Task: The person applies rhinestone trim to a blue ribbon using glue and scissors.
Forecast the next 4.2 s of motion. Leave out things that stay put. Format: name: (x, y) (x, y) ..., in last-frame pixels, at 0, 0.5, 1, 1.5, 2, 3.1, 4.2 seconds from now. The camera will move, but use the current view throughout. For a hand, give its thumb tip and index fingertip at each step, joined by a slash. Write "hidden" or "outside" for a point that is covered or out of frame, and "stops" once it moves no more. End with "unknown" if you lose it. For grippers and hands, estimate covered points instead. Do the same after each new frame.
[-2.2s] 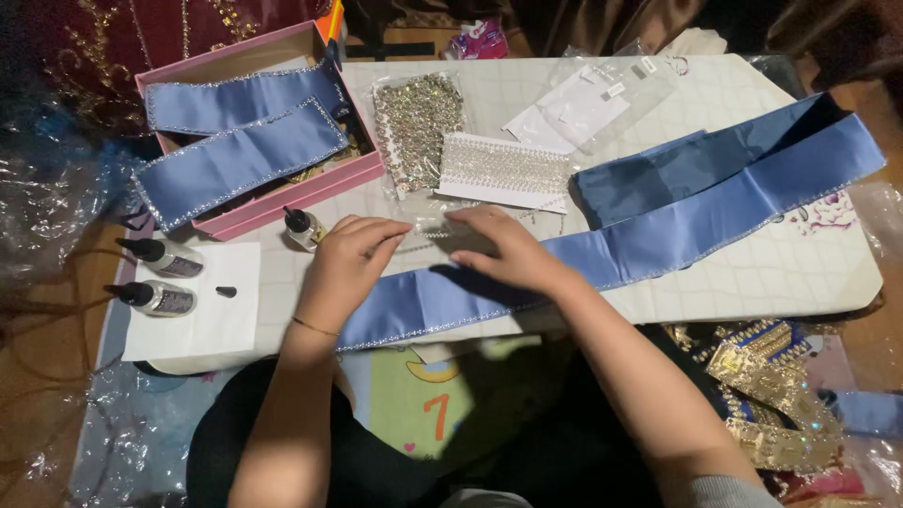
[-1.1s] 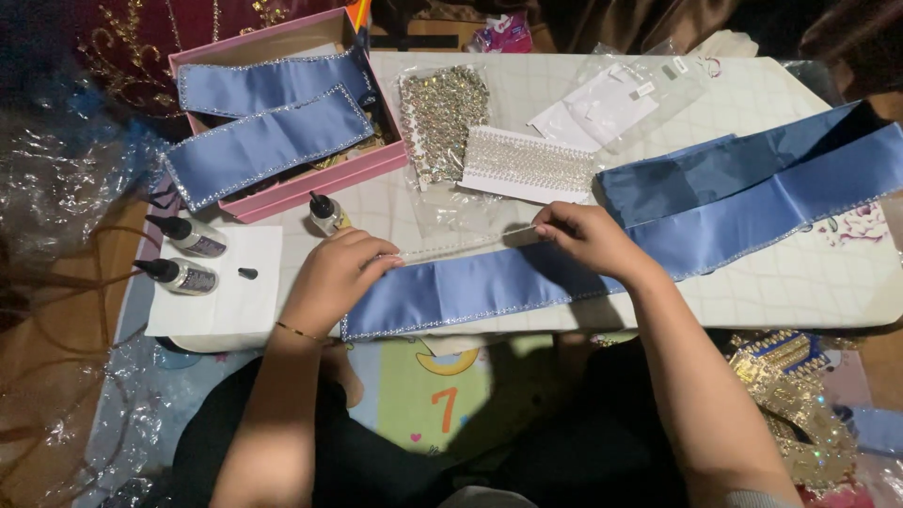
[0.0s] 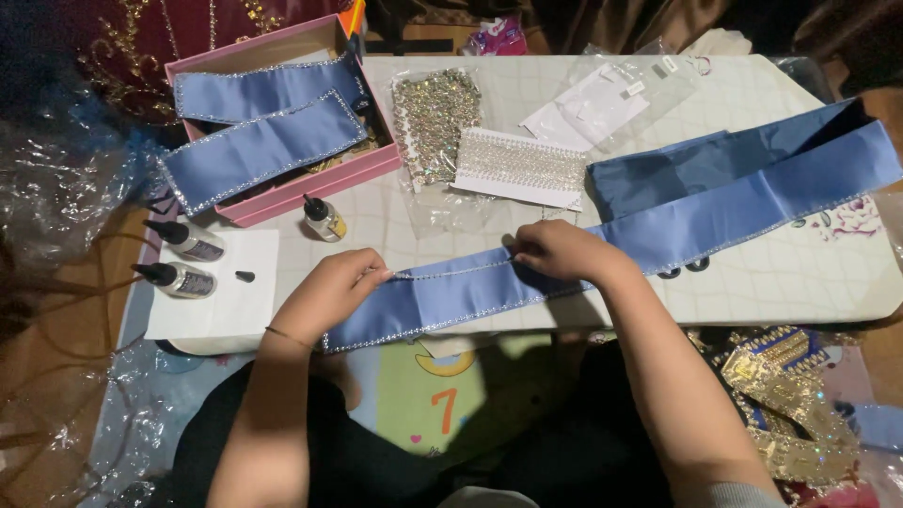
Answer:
thin silver rhinestone strand: (466, 270) (418, 277) (410, 282) (408, 278) (410, 280) (407, 277) (401, 283)
long blue satin ribbon: (649, 240) (631, 250) stops
left hand: (383, 276)/(380, 280) (371, 277)/(374, 270) (347, 303)/(353, 297) (347, 304)/(351, 297) (350, 311)/(353, 302) (338, 304)/(339, 293) (334, 300)/(340, 292)
right hand: (523, 260)/(523, 254) (440, 284)/(439, 276) (446, 281)/(448, 269) (445, 274)/(447, 269) (451, 272)/(447, 273) (447, 283)/(446, 274) (429, 284)/(419, 275)

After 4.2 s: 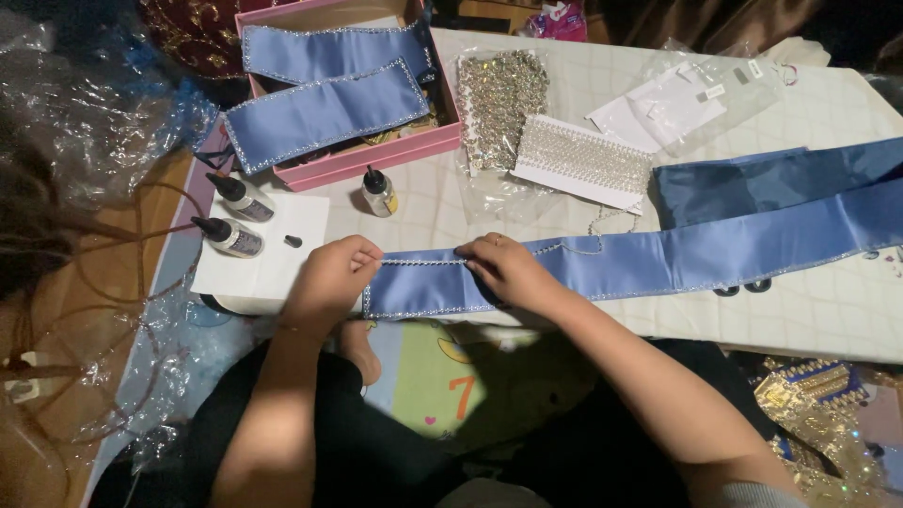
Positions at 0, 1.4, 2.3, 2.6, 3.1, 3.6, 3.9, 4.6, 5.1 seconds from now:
thin silver rhinestone strand: (442, 262) (450, 263) (459, 268) (459, 271) (453, 265) stops
black-handled scissors: (742, 288) (742, 288) (742, 288) (742, 288) (742, 288) (742, 288) (742, 288) (742, 288) (719, 277)
long blue satin ribbon: (689, 257) (686, 259) (684, 258) (687, 257) (687, 257) (687, 257) (687, 257) (728, 255) (684, 244)
left hand: (374, 271)/(380, 263) (390, 279)/(394, 273) (400, 281)/(396, 280) (420, 284)/(413, 264) (469, 323)/(455, 274) (472, 325)/(456, 273) (471, 322)/(457, 271) (619, 334)/(642, 300) (712, 337)/(730, 301)
right hand: (470, 267)/(462, 257) (490, 269)/(478, 260) (515, 293)/(497, 265) (498, 285)/(478, 262) (473, 300)/(462, 277) (472, 305)/(464, 277) (475, 298)/(466, 274) (711, 298)/(705, 288) (744, 288)/(769, 281)

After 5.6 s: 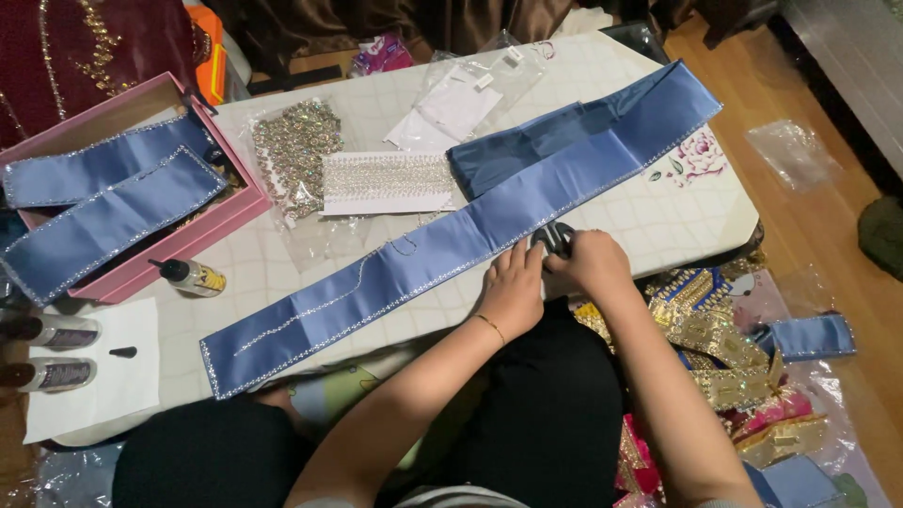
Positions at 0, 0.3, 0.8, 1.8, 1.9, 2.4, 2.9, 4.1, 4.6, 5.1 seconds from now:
thin silver rhinestone strand: (325, 305) (325, 305) (325, 305) (359, 295) (360, 297) (351, 299) stops
black-handled scissors: (553, 240) (572, 265) (557, 308) (327, 371) (327, 376) (326, 400) (323, 395) (310, 378) stops
left hand: (530, 290)/(538, 245) (533, 295)/(539, 248) (475, 292)/(481, 263) (221, 361)/(225, 361) (226, 360)/(225, 363) (205, 357)/(196, 340) (202, 358)/(198, 336) (225, 358)/(197, 352) stops
right hand: (547, 263)/(576, 259) (589, 297)/(605, 296) (597, 354)/(583, 348) (292, 442)/(300, 419) (286, 441)/(297, 426) (289, 417)/(301, 444) (283, 405)/(297, 435) (268, 393)/(292, 412) (266, 395)/(297, 409) (268, 389)/(297, 403)

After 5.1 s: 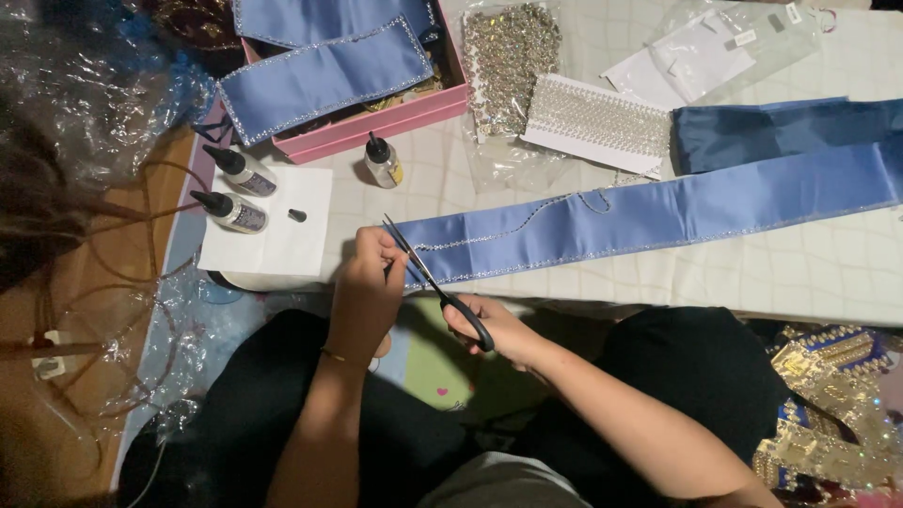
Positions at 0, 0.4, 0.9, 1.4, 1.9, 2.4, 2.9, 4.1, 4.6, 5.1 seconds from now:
left hand: (405, 262)/(389, 246) (404, 262)/(388, 248) (404, 263)/(389, 247) (404, 263)/(389, 248) (410, 249)/(402, 239) (419, 248)/(412, 248) (412, 242)/(414, 246) (413, 240)/(415, 243) (420, 247)/(421, 250) (417, 243)/(419, 252)

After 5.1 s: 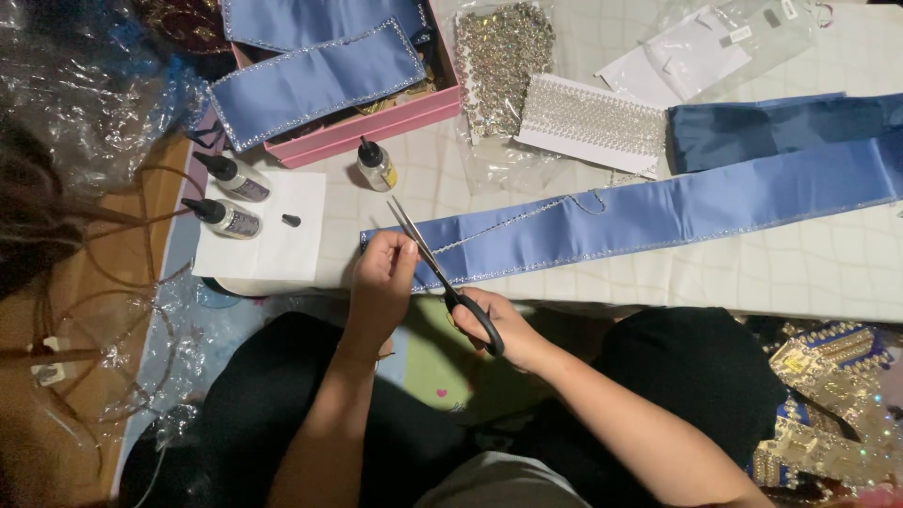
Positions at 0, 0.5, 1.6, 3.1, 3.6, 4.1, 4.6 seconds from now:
thin silver rhinestone strand: (490, 229) (488, 238) (490, 238) (520, 243) stops
black-handled scissors: (446, 285) (444, 286) (445, 283) (570, 261) (831, 297) (805, 258) (823, 255)
left hand: (412, 244)/(414, 253) (405, 244)/(409, 254) (411, 246)/(412, 258) (464, 223)/(465, 231) (646, 295)/(626, 294) (783, 293)/(754, 292) (713, 285)/(702, 272)
right hand: (450, 306)/(465, 326) (451, 308)/(463, 326) (449, 300)/(462, 320) (578, 303)/(593, 284) (787, 296)/(814, 306) (766, 274)/(790, 278) (756, 266)/(779, 258)

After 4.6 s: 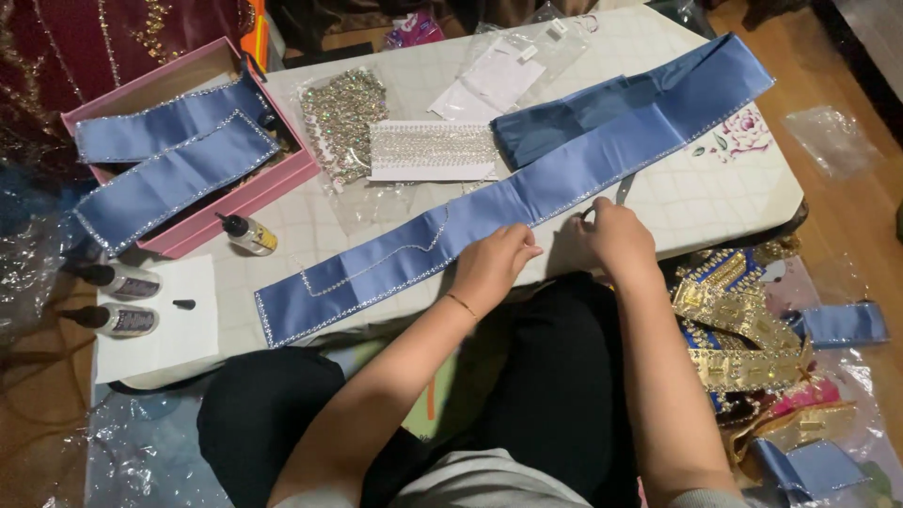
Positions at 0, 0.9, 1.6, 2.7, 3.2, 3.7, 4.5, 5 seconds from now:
thin silver rhinestone strand: (372, 265) (312, 297) (307, 279) (291, 272) (302, 275) stops
black-handled scissors: (617, 202) (590, 212) stops
left hand: (538, 252)/(529, 245) (294, 320)/(297, 307) (275, 294)/(273, 300) (243, 300)/(246, 288) (261, 301)/(260, 284) (267, 306)/(275, 292) (263, 306)/(276, 294) (269, 307)/(268, 297)
right hand: (578, 227)/(598, 215) (332, 290)/(335, 289) (344, 273)/(352, 267) (328, 305)/(337, 262) (341, 266)/(358, 262) (350, 269)/(363, 267) (337, 273)/(356, 267) (339, 274)/(350, 266)

